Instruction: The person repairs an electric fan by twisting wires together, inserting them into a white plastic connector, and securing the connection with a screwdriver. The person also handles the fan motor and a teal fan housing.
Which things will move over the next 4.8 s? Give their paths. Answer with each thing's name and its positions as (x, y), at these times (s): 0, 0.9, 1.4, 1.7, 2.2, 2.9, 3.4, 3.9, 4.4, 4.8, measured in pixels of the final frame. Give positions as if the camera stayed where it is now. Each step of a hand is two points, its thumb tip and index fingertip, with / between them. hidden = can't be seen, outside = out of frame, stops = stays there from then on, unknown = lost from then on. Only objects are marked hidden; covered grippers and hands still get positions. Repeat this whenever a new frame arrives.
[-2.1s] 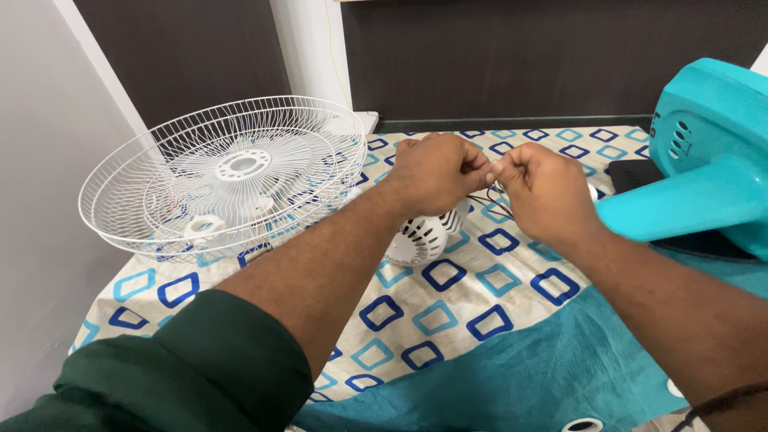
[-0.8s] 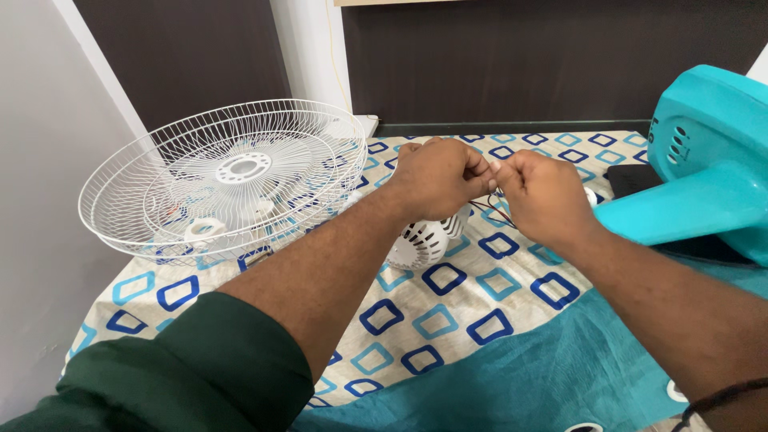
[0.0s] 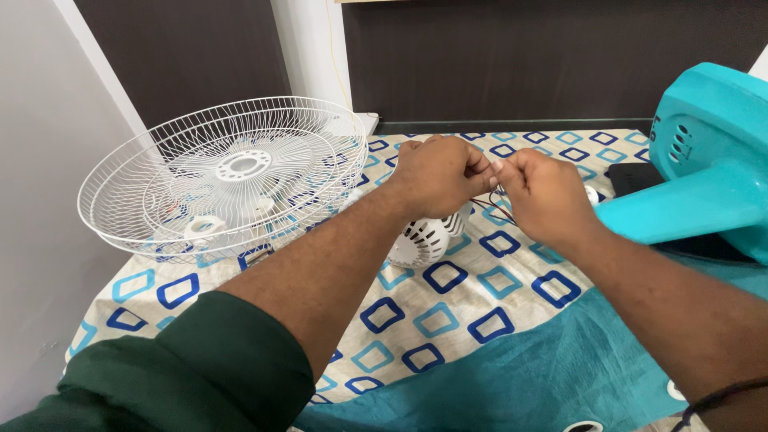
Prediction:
right hand: (495, 166)/(499, 181) (494, 164)/(502, 183) (500, 167)/(502, 173) (493, 165)/(501, 177) (544, 126)/(525, 162) (502, 164)/(505, 185) (504, 177)/(506, 181) (497, 165)/(507, 198) (496, 170)/(498, 183) (494, 153)/(506, 182)

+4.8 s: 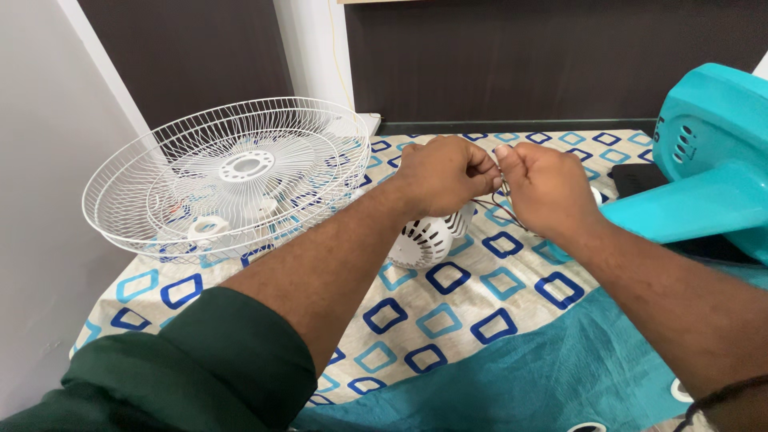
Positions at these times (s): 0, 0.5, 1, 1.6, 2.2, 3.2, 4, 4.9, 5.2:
white fan motor: (427, 235) (427, 235) (427, 235) (427, 235) (427, 235) (427, 235) (427, 235) (427, 235) (448, 207)
bundle of thin fan wires: (498, 203) (494, 202) (496, 208) (499, 210) (499, 208) (506, 199) (509, 214) (507, 229) (512, 231)
left hand: (504, 183)/(490, 194) (498, 179)/(491, 190) (487, 188)/(487, 173) (492, 205)/(489, 204) (493, 204)/(487, 203) (492, 216)/(497, 207) (488, 221)/(498, 203) (437, 221)/(398, 177) (450, 251)/(402, 195)
right hand: (499, 153)/(510, 183) (492, 200)/(501, 188) (502, 202)/(508, 201) (502, 197)/(508, 195) (501, 196)/(515, 225) (503, 205)/(509, 212) (536, 168)/(535, 223) (503, 256)/(516, 206) (506, 254)/(519, 239)

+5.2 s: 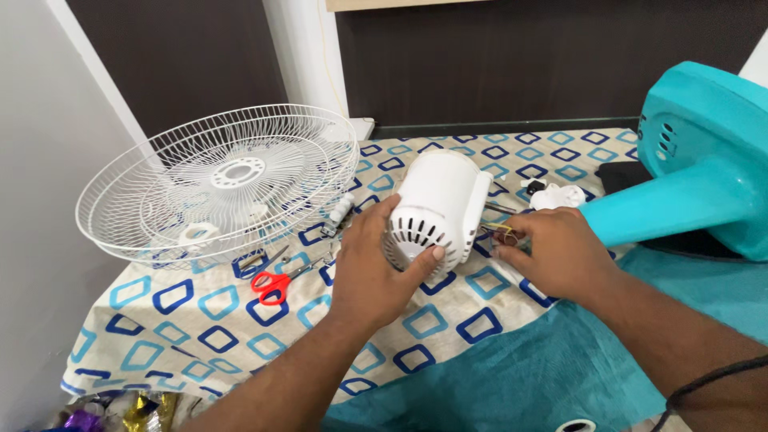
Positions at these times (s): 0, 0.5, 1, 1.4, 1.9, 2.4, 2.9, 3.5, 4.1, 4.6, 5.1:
white fan motor: (437, 210) (423, 205) (426, 205) (423, 203) (420, 205) (435, 205) (477, 190) stops
teal fan base housing: (696, 178) (696, 178) (696, 178) (696, 178) (696, 178) (696, 178) (696, 178) (700, 177) (705, 188) (697, 193) (716, 191)
left hand: (440, 254)/(392, 199) (454, 260)/(373, 208) (456, 261)/(372, 209) (455, 257)/(372, 206) (449, 256)/(367, 204) (449, 266)/(375, 198) (441, 261)/(400, 194) (568, 257)/(554, 203) (548, 255)/(548, 195) (554, 222)/(540, 209) (529, 254)/(535, 206)
right hand: (497, 255)/(509, 241) (517, 241)/(525, 229) (517, 253)/(518, 233) (495, 240)/(503, 207) (591, 215)/(603, 202) (740, 206)/outside (752, 231)/(749, 216) (751, 233)/(736, 210) outside/(761, 214) outside/(763, 239) outside

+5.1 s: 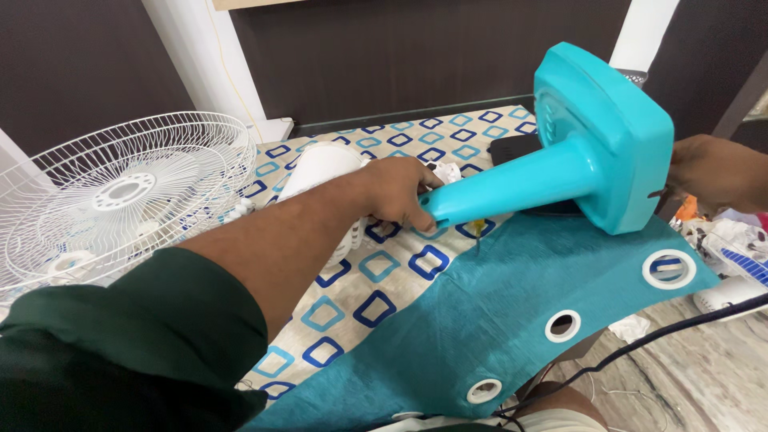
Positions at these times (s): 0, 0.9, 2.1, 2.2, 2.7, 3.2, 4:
white fan motor: (324, 170) (336, 219) (330, 224) stops
white plastic connector: (446, 174) (446, 174) (417, 142) (416, 147) (420, 155) (409, 174) (396, 181)
left hand: (428, 238)/(436, 190) (366, 175)/(382, 150) (362, 185)/(357, 144) (364, 184)/(356, 142) (370, 177)/(352, 142) (367, 181)/(353, 142) (367, 174)/(354, 142)

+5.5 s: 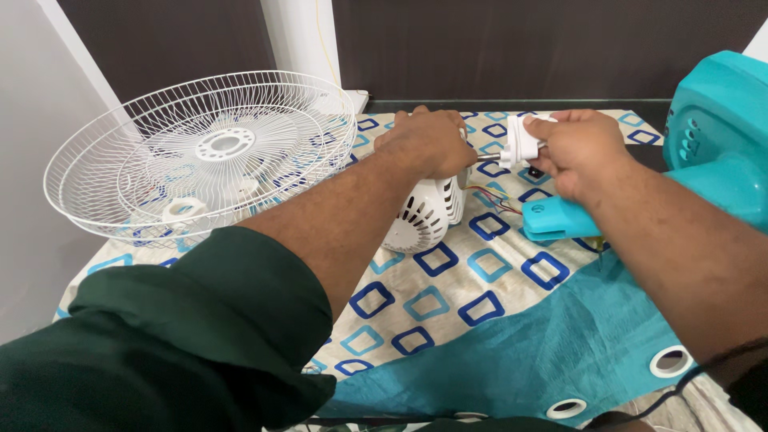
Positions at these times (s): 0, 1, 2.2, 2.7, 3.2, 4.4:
teal fan base housing: (716, 172) (716, 172) (716, 172) (751, 158) (751, 156) (725, 140)
bundle of thin fan wires: (494, 200) (494, 200) (494, 200) (494, 200) (494, 200) (502, 181)
white plastic connector: (522, 140) (497, 161) (506, 159) (499, 162) (505, 170) (509, 164)
left hand: (473, 163)/(459, 127) (465, 188)/(474, 123) (468, 175)/(483, 104) (472, 193)/(483, 152) (473, 196)/(483, 151) (463, 175)/(522, 138)
right hand: (532, 121)/(547, 116) (510, 174)/(506, 156) (491, 180)/(504, 148) (578, 246)/(548, 169) (591, 219)/(574, 156) (589, 218)/(565, 154)

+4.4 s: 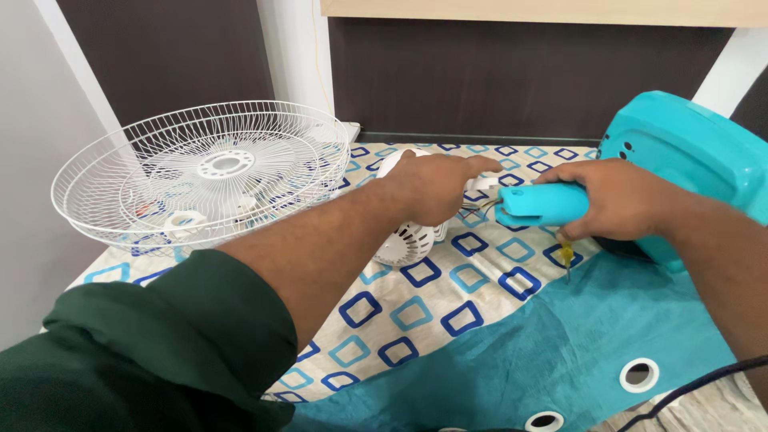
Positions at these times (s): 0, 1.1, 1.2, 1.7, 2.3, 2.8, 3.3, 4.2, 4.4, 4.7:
teal fan base housing: (666, 172) (656, 167) (658, 167) (665, 157) (660, 137) (650, 125) (663, 162) (662, 189) (655, 202) (655, 202)
bundle of thin fan wires: (481, 205) (485, 202) (486, 200) (493, 195) (494, 182) (501, 176) (501, 217) (507, 264) (511, 270) (517, 278)
left hand: (447, 201)/(499, 169) (484, 212)/(476, 210) (483, 209)/(476, 209) (483, 209)/(482, 214) (485, 195)/(480, 202) (488, 189)/(466, 203) (474, 239)/(473, 232) (474, 287)/(492, 267) (492, 287)/(491, 265) (495, 286)/(484, 278)
right hand: (563, 242)/(540, 185) (549, 237)/(521, 177) (548, 234)/(524, 176) (553, 211)/(554, 155) (553, 186)/(542, 145) (554, 179)/(541, 142) (563, 210)/(553, 162) (564, 256)/(554, 205) (558, 257)/(573, 240) (537, 277)/(540, 270)

